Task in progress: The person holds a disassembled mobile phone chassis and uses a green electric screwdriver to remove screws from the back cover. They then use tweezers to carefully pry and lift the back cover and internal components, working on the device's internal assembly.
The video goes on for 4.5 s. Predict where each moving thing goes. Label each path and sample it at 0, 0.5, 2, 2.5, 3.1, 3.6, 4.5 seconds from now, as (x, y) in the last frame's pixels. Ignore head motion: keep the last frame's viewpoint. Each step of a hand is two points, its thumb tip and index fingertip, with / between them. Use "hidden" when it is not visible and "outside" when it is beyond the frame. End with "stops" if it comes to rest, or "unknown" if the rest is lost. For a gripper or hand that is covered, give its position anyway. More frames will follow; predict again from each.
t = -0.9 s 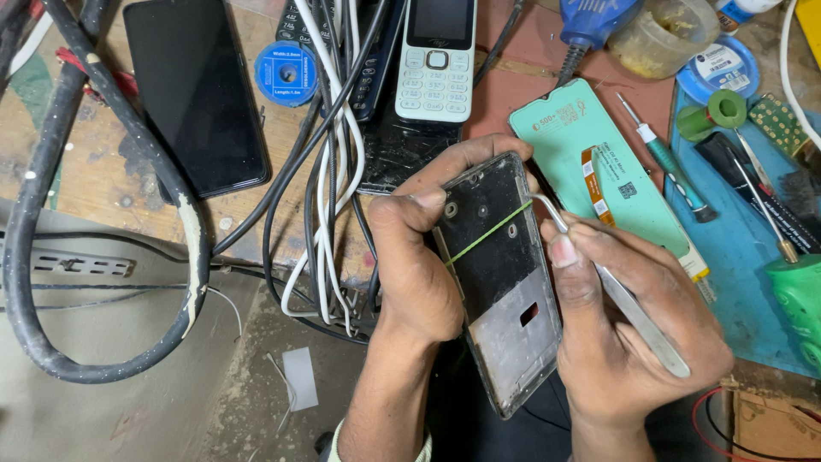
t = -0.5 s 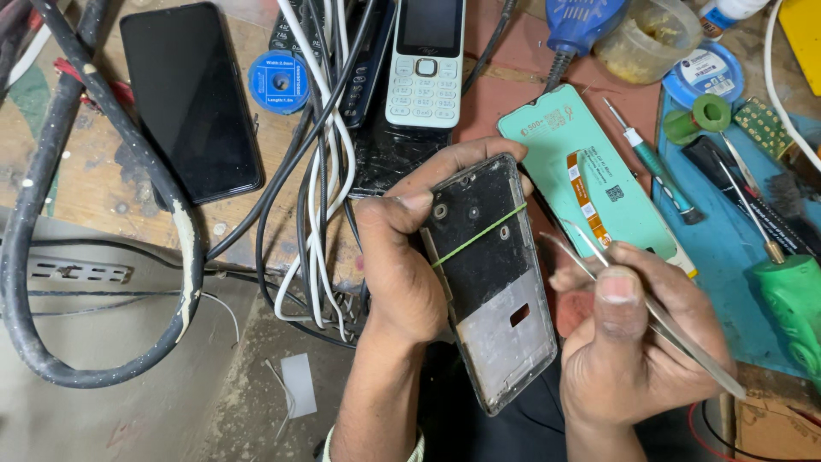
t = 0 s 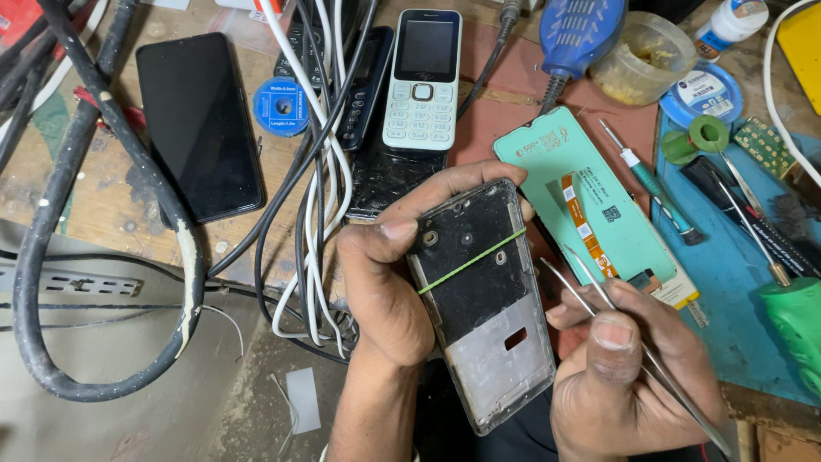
phone chassis with green rubber band: (482, 303) (476, 300) (500, 281) (474, 229) (486, 216) (488, 230) (488, 234)
curved metal tweezers: (648, 355) (666, 357) (691, 371) (523, 336) (480, 348) (472, 365) (479, 371)
left hand: (390, 210)/(509, 179) (367, 203)/(500, 170) (377, 208)/(498, 158) (379, 221)/(490, 160) (379, 223)/(484, 164) (378, 229)/(489, 172) (375, 238)/(487, 168)
right hand: (612, 327)/(615, 298) (631, 314)/(662, 291) (731, 385)/(696, 344) (460, 295)/(503, 260) (423, 304)/(468, 271) (421, 323)/(453, 281) (416, 324)/(458, 289)

